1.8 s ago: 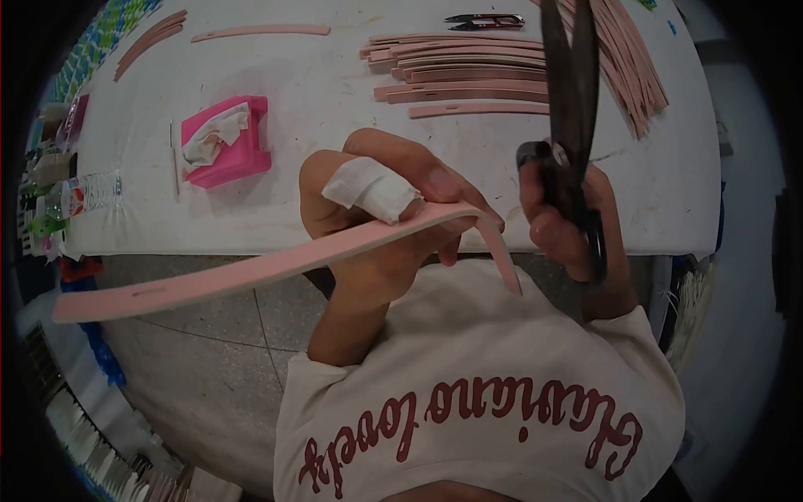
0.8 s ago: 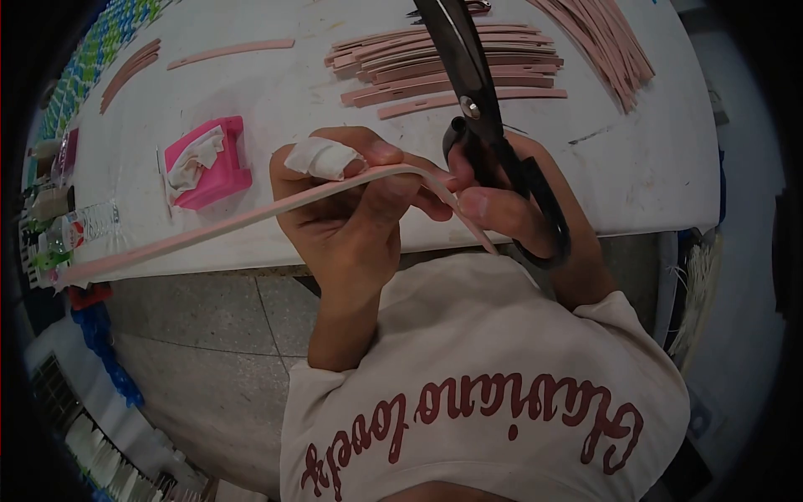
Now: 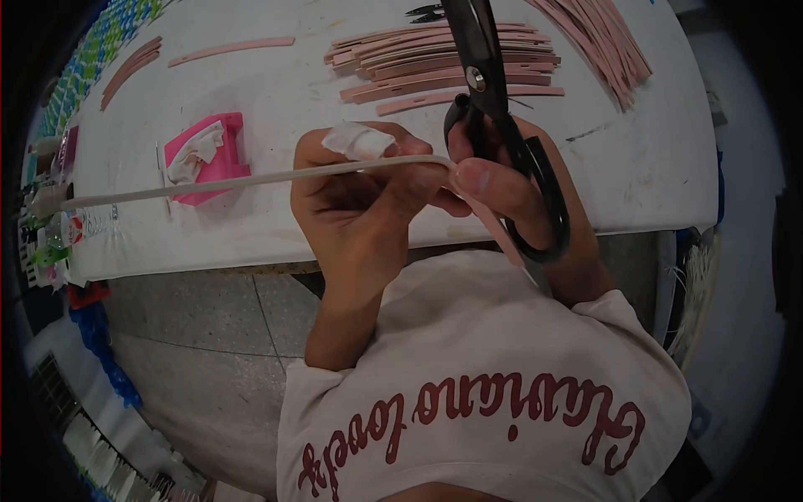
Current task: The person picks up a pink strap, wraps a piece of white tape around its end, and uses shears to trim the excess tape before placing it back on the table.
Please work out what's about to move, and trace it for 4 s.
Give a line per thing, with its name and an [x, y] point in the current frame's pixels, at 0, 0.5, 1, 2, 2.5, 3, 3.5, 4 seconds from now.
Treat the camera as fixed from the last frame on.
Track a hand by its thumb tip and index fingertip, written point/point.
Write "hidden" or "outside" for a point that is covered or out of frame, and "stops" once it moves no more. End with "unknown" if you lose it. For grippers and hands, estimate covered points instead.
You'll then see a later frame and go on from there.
large black shears: [481, 82] [490, 97] [503, 105] [493, 85] [498, 73] [494, 119] [528, 138] [564, 127]
pink slotted strap: [345, 168] [338, 152] [297, 139] [323, 90] [332, 50] [316, 116] [362, 145] [413, 165]
left hand: [419, 168]/[393, 133] [370, 155]/[356, 121] [306, 146]/[303, 123] [388, 144]/[323, 94] [446, 157]/[375, 73] [309, 126]/[267, 65] [240, 117]/[215, 76] [332, 52]/[321, 18]
right hand: [456, 160]/[473, 164] [462, 182]/[472, 186] [481, 194]/[478, 186] [468, 181]/[465, 164] [473, 161]/[444, 158] [483, 213]/[483, 184] [521, 216]/[521, 194] [549, 201]/[544, 175]

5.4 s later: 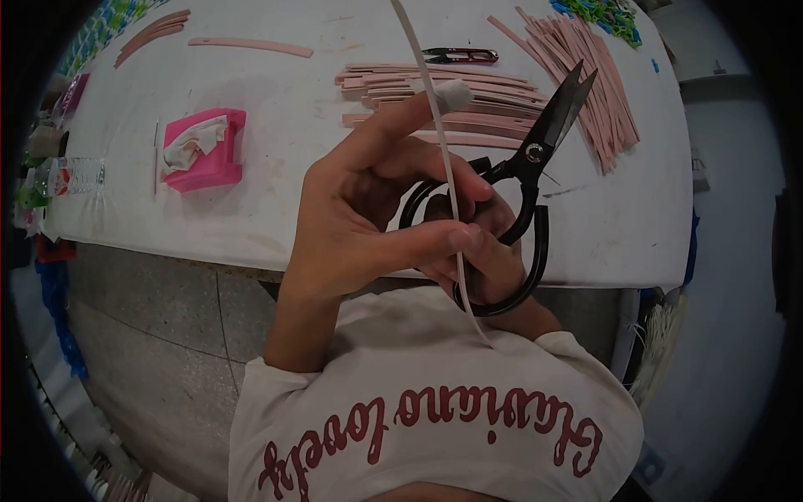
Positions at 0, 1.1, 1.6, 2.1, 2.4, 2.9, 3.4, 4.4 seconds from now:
large black shears: [533, 154] [535, 163] [549, 176] [537, 200] [523, 211] [669, 127] [617, 97] [682, 102]
pink slotted strap: [449, 176] [452, 201] [449, 210] [420, 243] [404, 275] [620, 126] [603, 141] hidden
left hand: [468, 228]/[442, 91] [450, 258]/[450, 141] [452, 232]/[453, 132] [359, 191]/[370, 76] [226, 158]/[275, 42] [304, 43]/[340, 26] [466, 105]/[470, 92] [435, 150]/[422, 106]
right hand: [476, 232]/[433, 200] [468, 264]/[434, 217] [467, 278]/[466, 238] [456, 310]/[462, 263] [451, 323]/[458, 274] [624, 127]/[633, 133] [613, 111]/[622, 114] [620, 123]/[626, 112]

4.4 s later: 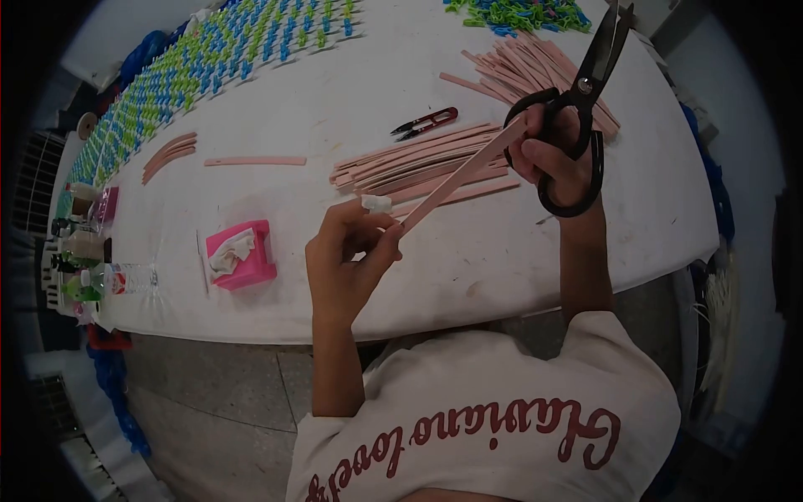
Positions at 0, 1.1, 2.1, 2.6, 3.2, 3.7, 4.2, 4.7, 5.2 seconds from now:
large black shears: [585, 87] [551, 81] [519, 162] [518, 183] [568, 156] [544, 186] [540, 186] [569, 171] [597, 154]
pink slotted strap: [462, 176] [430, 199] [429, 238] [428, 255] [441, 261] [420, 279] [419, 284] [427, 286] [445, 272]
left hand: [394, 231]/[369, 205] [373, 247]/[356, 238] [420, 243]/[398, 225] [428, 239]/[407, 222] [437, 260]/[420, 240] [451, 242]/[432, 223] [453, 245]/[436, 214] [458, 255]/[438, 222] [451, 270]/[432, 236]
right hand: [531, 146]/[537, 130] [502, 149]/[511, 130] [447, 227]/[458, 200] [449, 240]/[457, 216] [484, 219]/[503, 190] [466, 238]/[480, 211] [466, 235]/[482, 207] [490, 226]/[506, 199] [514, 199]/[533, 174]

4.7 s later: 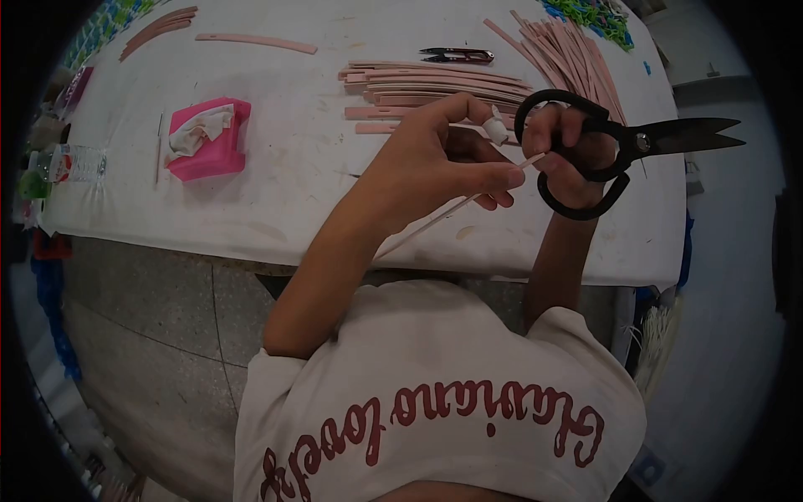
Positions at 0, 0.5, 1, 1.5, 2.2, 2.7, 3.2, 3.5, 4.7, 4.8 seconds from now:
large black shears: [641, 142] [670, 140] [683, 121] [588, 102] [462, 228] [462, 231] [463, 231] [463, 232] [458, 228] [458, 226]
pink slotted strap: [458, 206] [482, 195] [484, 195] [391, 161] [304, 215] [305, 217] [300, 226] [295, 220] [284, 218] [286, 218]
left hand: [521, 175]/[497, 136] [499, 192]/[479, 151] [470, 185]/[474, 156] [382, 163]/[397, 126] [313, 247]/[294, 167] [280, 259]/[273, 154] [255, 260]/[269, 177] [243, 253]/[265, 170] [290, 247]/[264, 161] [305, 245]/[275, 167]
right hand: [543, 162]/[571, 142] [579, 144]/[602, 131] [582, 135]/[603, 119] [528, 145]/[534, 117] [434, 250]/[469, 193] [436, 241]/[470, 188] [445, 232]/[476, 184] [447, 220]/[481, 184] [448, 215]/[472, 181] [446, 213]/[470, 176]

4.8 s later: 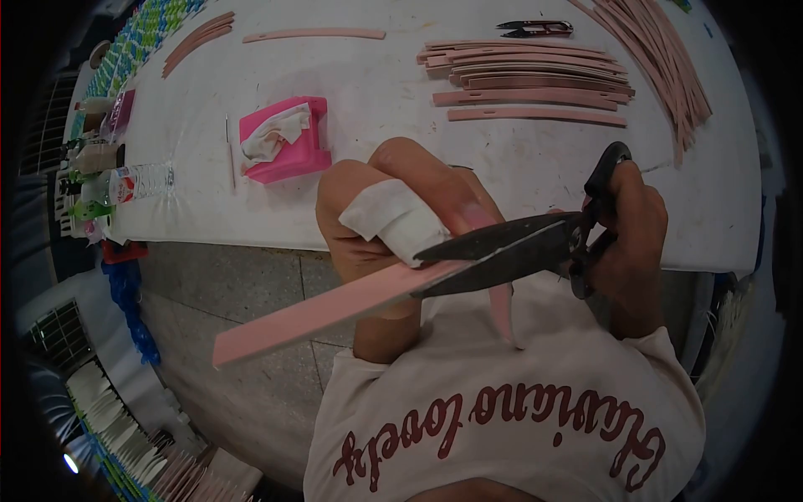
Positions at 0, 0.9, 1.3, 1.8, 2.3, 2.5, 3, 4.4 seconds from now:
large black shears: [576, 237] [596, 89] [583, 109] [562, 124] [553, 118] [574, 95] [561, 107] [555, 113]
pink slotted strap: [424, 275] [517, 221] [511, 184] [460, 159] [432, 154] [430, 142] [433, 142] [342, 137]
left hand: [440, 293]/[410, 226] [527, 225]/[498, 176] [519, 206]/[502, 160] [461, 177]/[424, 131] [483, 183]/[422, 92] [523, 219]/[481, 135] [502, 189]/[461, 133] [428, 173]/[399, 124]
right hand: [561, 220]/[590, 186] [568, 215]/[561, 205] [568, 199]/[549, 220] [549, 230]/[529, 228] [537, 235]/[523, 220] [547, 202]/[535, 189] [544, 210]/[527, 199] [546, 215]/[534, 199]

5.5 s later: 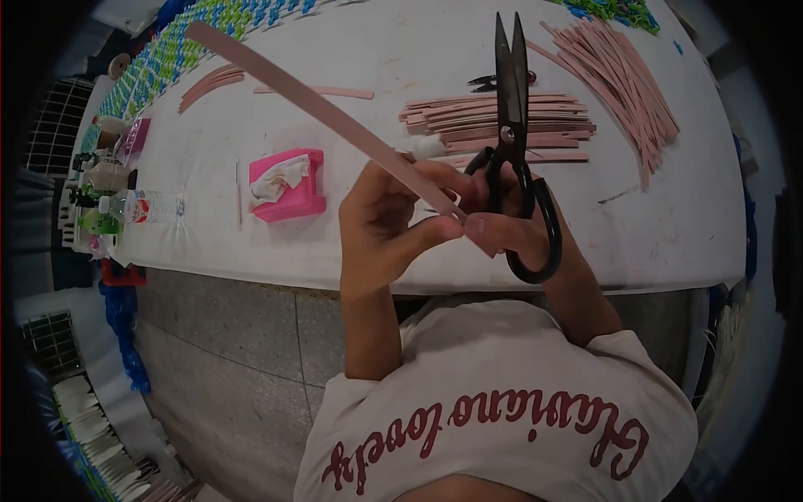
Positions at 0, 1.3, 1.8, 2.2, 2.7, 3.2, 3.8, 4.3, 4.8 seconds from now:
large black shears: [509, 136] [531, 34] [560, 40] [580, 46] [629, 20] [691, 21] hidden [613, 39] [583, 101]
pink slotted strap: [351, 131] [487, 138] [486, 140] [482, 132] [514, 120] [577, 72] [588, 85] [521, 156] [529, 206]
left hand: [450, 200]/[417, 157] [478, 240]/[487, 206] [478, 192]/[493, 173] [458, 150]/[482, 143] [471, 185]/[488, 173] [489, 226]/[501, 220] [423, 230]/[430, 215] [550, 151]/outside [500, 28]/outside
right hand: [478, 216]/[483, 201] [488, 99]/[481, 102] [499, 115]/[502, 102] [497, 128]/[509, 100] [541, 79]/[557, 62] [618, 47]/[629, 40] [625, 31]/[634, 33] [554, 163]/[530, 117] [543, 218]/[538, 169]

